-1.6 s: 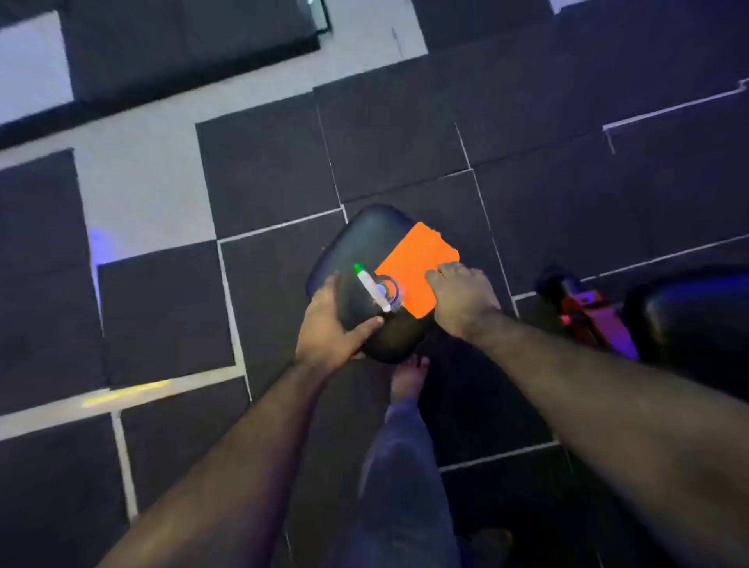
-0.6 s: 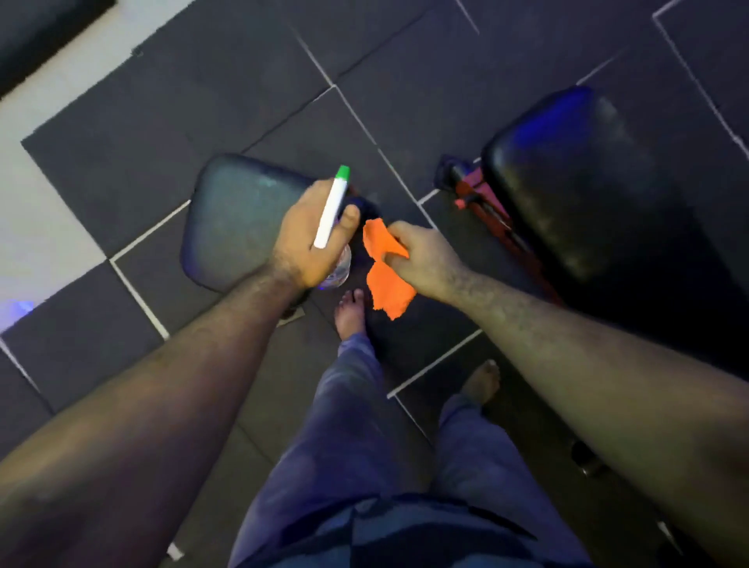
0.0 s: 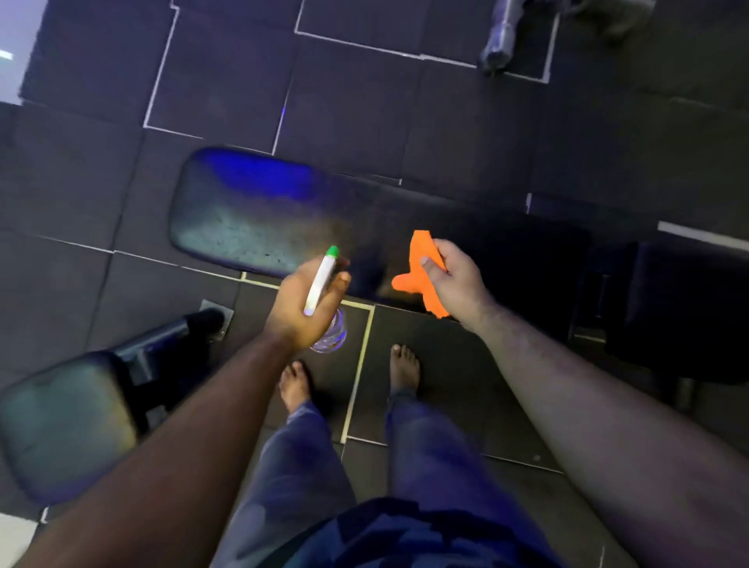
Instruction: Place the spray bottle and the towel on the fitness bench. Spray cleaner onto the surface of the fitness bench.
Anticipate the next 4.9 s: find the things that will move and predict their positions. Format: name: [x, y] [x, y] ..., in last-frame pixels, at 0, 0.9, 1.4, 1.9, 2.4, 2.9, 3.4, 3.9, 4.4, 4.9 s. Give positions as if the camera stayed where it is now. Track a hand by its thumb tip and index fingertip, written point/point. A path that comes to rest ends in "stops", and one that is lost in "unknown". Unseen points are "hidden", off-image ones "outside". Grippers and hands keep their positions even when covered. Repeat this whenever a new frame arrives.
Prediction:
clear spray bottle with white and green trigger: [324, 305] [222, 311] [176, 290] [208, 270] [252, 260] [270, 331] [318, 282] [368, 248] [437, 217] [443, 218]
orange towel: [424, 274] [455, 263] [455, 263] [455, 263] [455, 263] [455, 263] [455, 263] [441, 267] [449, 274] [358, 295]
left hand: [344, 275]/[345, 268] [215, 256]/[226, 279] [182, 214]/[182, 247] [224, 202]/[217, 232] [269, 188]/[254, 219] [303, 262]/[286, 291] [364, 224]/[342, 251] [395, 191]/[385, 216] [472, 215]/[450, 167] [344, 299]/[352, 275]
right hand: [424, 256]/[424, 244] [266, 261]/[261, 222] [270, 256]/[264, 217] [278, 259]/[271, 219] [333, 267]/[321, 227] [364, 281]/[356, 241] [390, 274]/[384, 244] [454, 251]/[463, 232] [467, 298]/[464, 281] [363, 290]/[356, 269]

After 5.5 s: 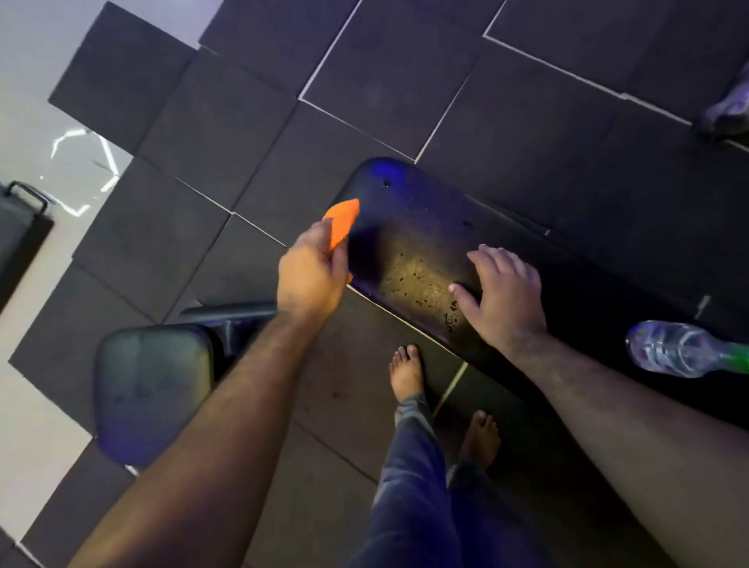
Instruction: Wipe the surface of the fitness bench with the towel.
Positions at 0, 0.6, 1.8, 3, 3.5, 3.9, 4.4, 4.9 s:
orange towel: [339, 225] [358, 245] [384, 228] [397, 245] [412, 275] [448, 312] [460, 302] [515, 312]
left hand: [337, 241]/[343, 223] [394, 256]/[373, 211] [399, 270]/[422, 232] [419, 275]/[439, 239] [426, 314]/[447, 277] [455, 360]/[481, 327] [465, 350]/[495, 322] [519, 362]/[553, 332]
right hand: [455, 288]/[471, 256] [458, 298]/[477, 252] [459, 297]/[479, 251] [531, 348]/[571, 314] [532, 346]/[572, 313] [535, 350]/[572, 315] [539, 371]/[578, 336] [576, 405]/[634, 387]

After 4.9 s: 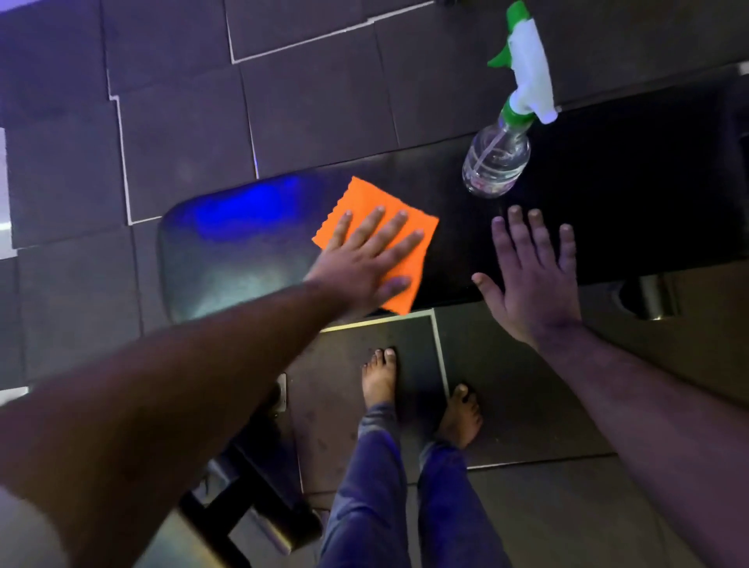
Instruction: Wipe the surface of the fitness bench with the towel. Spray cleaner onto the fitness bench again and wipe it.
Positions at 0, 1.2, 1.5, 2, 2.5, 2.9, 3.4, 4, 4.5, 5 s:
clear spray bottle with white and green trigger: [508, 135] [508, 135] [511, 145] [572, 314] [655, 343] [733, 328] [741, 200] [576, 216] [517, 241] [299, 170]
orange towel: [377, 241] [410, 257] [422, 259] [408, 251] [408, 251] [408, 251] [408, 251] [408, 251] [408, 251] [394, 255]
left hand: [405, 279]/[413, 230] [444, 302]/[447, 250] [444, 255]/[444, 214] [499, 268]/[491, 208] [536, 287]/[546, 196] [573, 274]/[605, 206] [547, 250]/[574, 186] [459, 241]/[443, 179] [507, 308]/[474, 223] [367, 196]/[306, 178]
right hand: [481, 272]/[507, 217] [471, 181]/[575, 101] [509, 139]/[508, 69] [572, 316]/[554, 277] [656, 289]/[658, 289] outside [731, 147]/[712, 125] [558, 172]/[550, 163] [494, 183]/[484, 170] [399, 216]/[421, 191]

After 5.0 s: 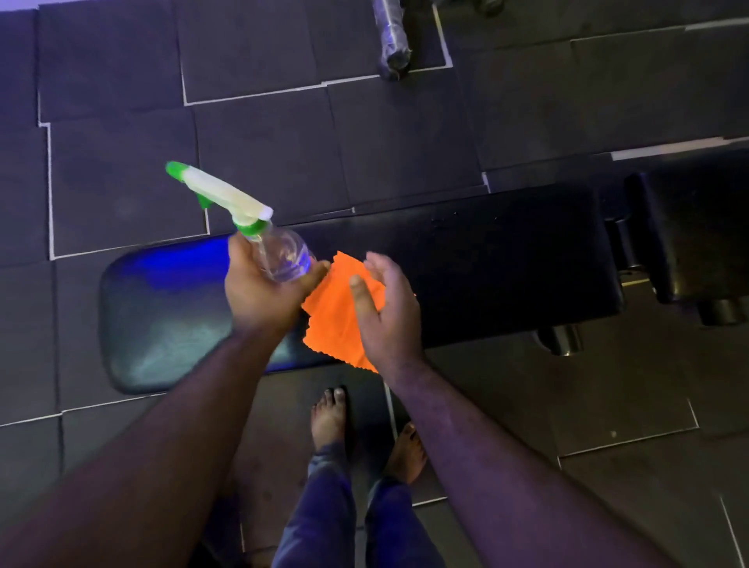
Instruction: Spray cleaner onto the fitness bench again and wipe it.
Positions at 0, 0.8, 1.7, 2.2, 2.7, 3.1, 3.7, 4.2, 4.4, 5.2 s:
orange towel: [349, 312] [394, 307] [481, 309] [545, 299] [573, 251] [556, 248] [511, 226] [446, 237] [405, 321] [402, 298]
left hand: [327, 264]/[270, 245] [374, 342]/[340, 281] [402, 295]/[385, 249] [409, 299]/[385, 248] [408, 300]/[384, 249] [407, 302]/[383, 250] [408, 302]/[384, 250] [387, 276]/[356, 237] [360, 278]/[324, 235] [289, 230]/[191, 200]
right hand: [354, 282]/[373, 260] [364, 318]/[395, 281] [465, 315]/[492, 284] [538, 290]/[574, 275] [566, 227]/[600, 211] [537, 232]/[567, 205] [488, 208]/[513, 184] [419, 231]/[432, 195] [383, 335]/[376, 295] [394, 331]/[392, 295]

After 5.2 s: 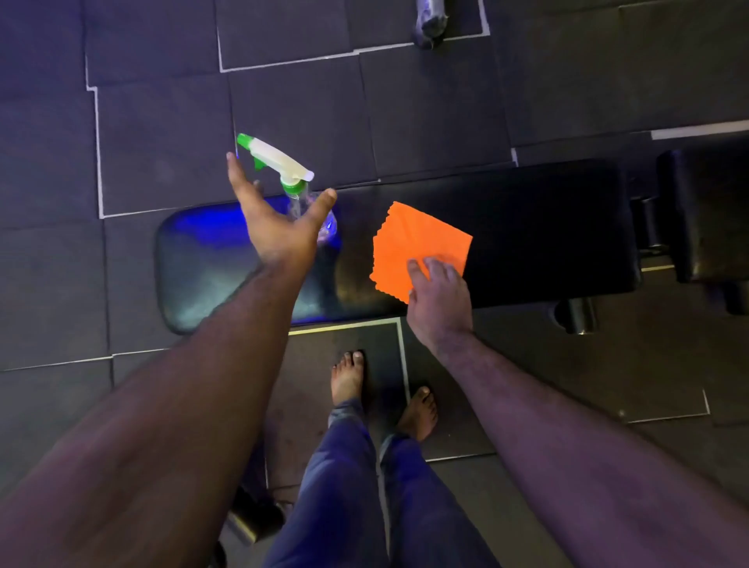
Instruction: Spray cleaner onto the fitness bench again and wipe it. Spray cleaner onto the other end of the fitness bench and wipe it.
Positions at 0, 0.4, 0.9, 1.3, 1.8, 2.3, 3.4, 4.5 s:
clear spray bottle with white and green trigger: [301, 197] [336, 193] [550, 237] [637, 214] [642, 187] outside [696, 200] [356, 209]
left hand: [327, 193]/[242, 162] [353, 179]/[332, 134] [663, 185]/[624, 194] outside/[721, 173] outside/[726, 162] outside outside [367, 166]/[339, 157]
right hand: [415, 293]/[415, 260] [417, 299]/[420, 261] [647, 263]/[680, 236] [713, 274]/outside [719, 278]/[747, 237] [735, 282]/outside outside [430, 252]/[443, 227]

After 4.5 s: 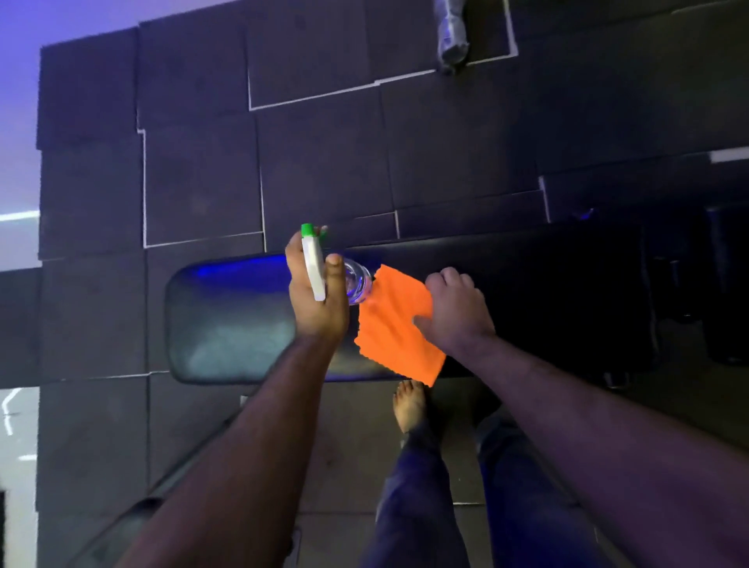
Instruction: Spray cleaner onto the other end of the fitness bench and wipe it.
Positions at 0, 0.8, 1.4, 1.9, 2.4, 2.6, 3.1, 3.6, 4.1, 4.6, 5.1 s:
orange towel: [400, 324] [535, 309] outside outside outside outside outside outside outside outside outside
left hand: [333, 251]/[313, 235] [489, 315]/[448, 307] outside outside/[738, 260] [745, 290]/[740, 258] [747, 295]/[741, 259] [737, 307]/[740, 256] [737, 310]/[744, 269] [717, 257]/[700, 233] [692, 232]/[693, 206] [738, 270]/outside
right hand: [414, 320]/[430, 292] [554, 314]/[559, 281] outside outside outside outside outside outside outside [715, 254]/outside outside

